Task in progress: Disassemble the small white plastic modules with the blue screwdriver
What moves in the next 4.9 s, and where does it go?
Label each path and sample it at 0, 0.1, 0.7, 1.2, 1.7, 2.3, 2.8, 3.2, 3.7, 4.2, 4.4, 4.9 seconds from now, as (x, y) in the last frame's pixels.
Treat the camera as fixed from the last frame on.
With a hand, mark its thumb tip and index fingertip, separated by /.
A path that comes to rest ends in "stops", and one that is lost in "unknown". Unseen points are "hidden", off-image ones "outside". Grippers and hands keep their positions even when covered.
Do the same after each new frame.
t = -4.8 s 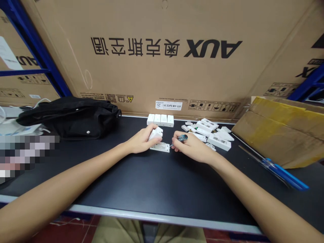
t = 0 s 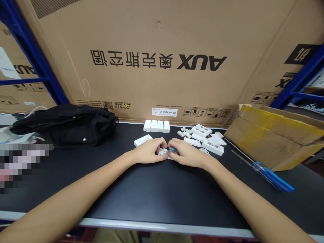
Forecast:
blue screwdriver: (173, 150) (171, 151) (172, 152) (174, 149) (186, 136) (178, 145) (171, 155) (174, 155) (172, 155) (172, 156) (177, 157) (175, 156)
flat white module base plate: (163, 153) (163, 153) (165, 153) (166, 153) (170, 154) (176, 157) stops
small white contact block: hidden hidden hidden hidden (174, 136) (164, 145) (165, 144) (166, 141) (167, 142) (165, 141) (166, 143) (168, 148)
left hand: (167, 157)/(165, 149) (167, 159)/(164, 151) (168, 161)/(164, 150) (169, 160)/(164, 149) (169, 158)/(165, 147) (162, 132)/(164, 142) (163, 134)/(162, 142) (163, 133)/(167, 146) (165, 135)/(165, 152) (168, 140)/(166, 150) (168, 141)/(169, 154) (167, 140)/(165, 158)
right hand: (169, 153)/(170, 153) (168, 154)/(170, 154) (170, 154)/(171, 154) (171, 153)/(171, 153) (174, 136)/(175, 137) (165, 144)/(165, 142) (168, 147)/(166, 147) (172, 146)/(167, 143) (171, 145)/(168, 145) (172, 144)/(170, 147) (173, 148)/(170, 148) (161, 153)/(171, 154)

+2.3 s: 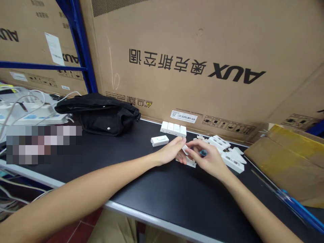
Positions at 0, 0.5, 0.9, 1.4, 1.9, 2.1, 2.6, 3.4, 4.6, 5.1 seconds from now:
blue screwdriver: (202, 153) (192, 161) (196, 162) (193, 161) (194, 162) (200, 164) (199, 163) (198, 155) (206, 147) (212, 142)
small white contact block: (186, 149) (188, 149) (190, 146) (190, 147) (190, 146) (191, 148) (193, 154) (191, 150) (186, 153) (187, 154)
left hand: (188, 137)/(185, 147) (189, 139)/(184, 146) (190, 138)/(189, 151) (191, 140)/(186, 157) (195, 145)/(189, 155) (195, 147)/(191, 160) (193, 145)/(188, 163) (189, 142)/(186, 163) (188, 144)/(185, 160) (188, 146)/(196, 162)
right hand: (188, 149)/(187, 147) (189, 152)/(188, 152) (194, 152)/(190, 148) (193, 151)/(190, 151) (195, 150)/(193, 153) (196, 155)/(194, 154) (185, 157)/(194, 161) (185, 148)/(193, 160) (193, 142)/(196, 156) (197, 143)/(207, 152)

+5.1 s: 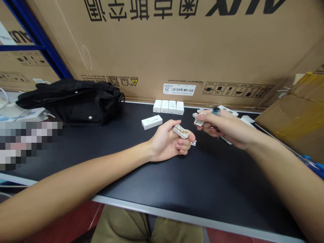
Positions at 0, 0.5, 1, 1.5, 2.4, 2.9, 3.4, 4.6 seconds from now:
blue screwdriver: (214, 111) (206, 120) (208, 127) (210, 130) (219, 121) (238, 85) (231, 107) (231, 116)
small white contact block: (181, 132) (182, 132) (185, 134) (191, 136) (195, 116) (198, 120) (198, 118) (195, 125)
small white slotted cover: (198, 121) (199, 126) (212, 135) stops
left hand: (182, 121)/(192, 139) (183, 120)/(196, 140) (186, 121)/(200, 138) (193, 123)/(201, 135) (198, 122)/(199, 113) (203, 126)/(197, 118) (203, 124)/(196, 116) (207, 129)/(194, 128)
right hand: (194, 116)/(207, 126) (200, 125)/(202, 127) (202, 131)/(210, 134) (204, 137)/(210, 136) (212, 124)/(223, 129) (229, 87)/(237, 101) (224, 108)/(221, 104) (220, 116)/(228, 117)

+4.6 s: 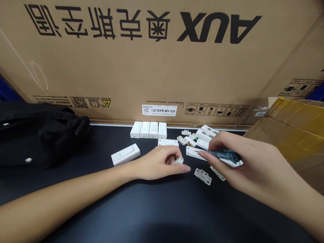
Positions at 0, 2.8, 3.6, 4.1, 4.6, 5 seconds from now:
blue screwdriver: (219, 155) (206, 162) (211, 151) (210, 152) (211, 155) (212, 155)
small white contact block: (178, 161) (177, 152) (176, 149) (172, 140) (174, 145) (174, 146)
left hand: (192, 170)/(177, 165) (183, 160)/(179, 152) (178, 155)/(173, 149) (178, 146)/(175, 133) (173, 136)/(176, 142) (173, 136)/(177, 144)
right hand: (206, 154)/(215, 155) (207, 166)/(198, 163) (204, 155)/(211, 149) (205, 154)/(205, 150) (205, 154)/(202, 153) (205, 151)/(208, 151)

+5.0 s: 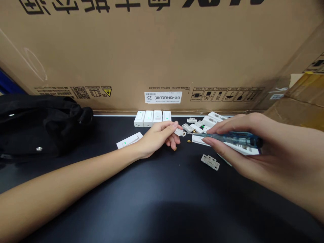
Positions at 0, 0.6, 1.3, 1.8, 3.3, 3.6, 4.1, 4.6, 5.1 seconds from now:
blue screwdriver: (225, 138) (222, 147) (221, 144) (220, 145) (218, 145) (218, 144) (238, 137) (248, 133) (242, 131)
small white contact block: (180, 132) (179, 132) (180, 132) (179, 131) (179, 131) (180, 131) (175, 125) (176, 146) (176, 146)
left hand: (179, 122)/(183, 130) (178, 122)/(182, 130) (180, 121)/(182, 129) (179, 121)/(181, 128) (180, 121)/(178, 131) (180, 122)/(180, 133) (175, 118)/(173, 130) (173, 134)/(168, 138) (172, 136)/(169, 136)
right hand: (216, 134)/(219, 134) (209, 139)/(214, 142) (207, 138)/(212, 141) (206, 140)/(210, 141) (204, 138)/(207, 139) (205, 135)/(209, 138) (217, 128)/(226, 135) (226, 123)/(241, 132) (226, 123)/(236, 133)

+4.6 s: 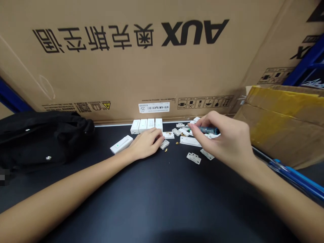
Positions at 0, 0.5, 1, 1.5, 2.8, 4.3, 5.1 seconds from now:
blue screwdriver: (205, 130) (204, 129) (202, 129) (199, 132) (194, 137) (193, 135) (195, 133)
small white contact block: (165, 144) (165, 144) (165, 144) (165, 144) hidden (176, 141) (173, 135)
left hand: (162, 137)/(159, 141) (162, 138)/(160, 138) (162, 139)/(160, 136) (155, 140)/(157, 142) (155, 149)/(154, 150) (169, 148)/(176, 140) (166, 144)/(165, 144)
right hand: (192, 123)/(201, 129) (194, 124)/(201, 130) (190, 125)/(198, 131) (189, 127)/(195, 133) (184, 137)/(193, 139) (185, 134)/(195, 138) (187, 133)/(195, 135)

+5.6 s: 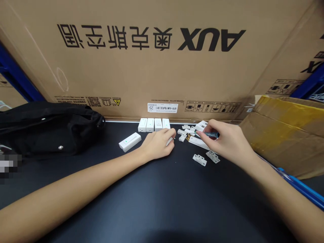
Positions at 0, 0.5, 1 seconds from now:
blue screwdriver: (208, 135) (212, 133) (214, 133)
flat white module base plate: (170, 140) (175, 143) (187, 145)
left hand: (172, 141)/(173, 138) (171, 140)/(168, 141) (182, 151)/(183, 147)
right hand: (199, 133)/(208, 135) (202, 131)/(212, 134) (204, 130)/(215, 134)

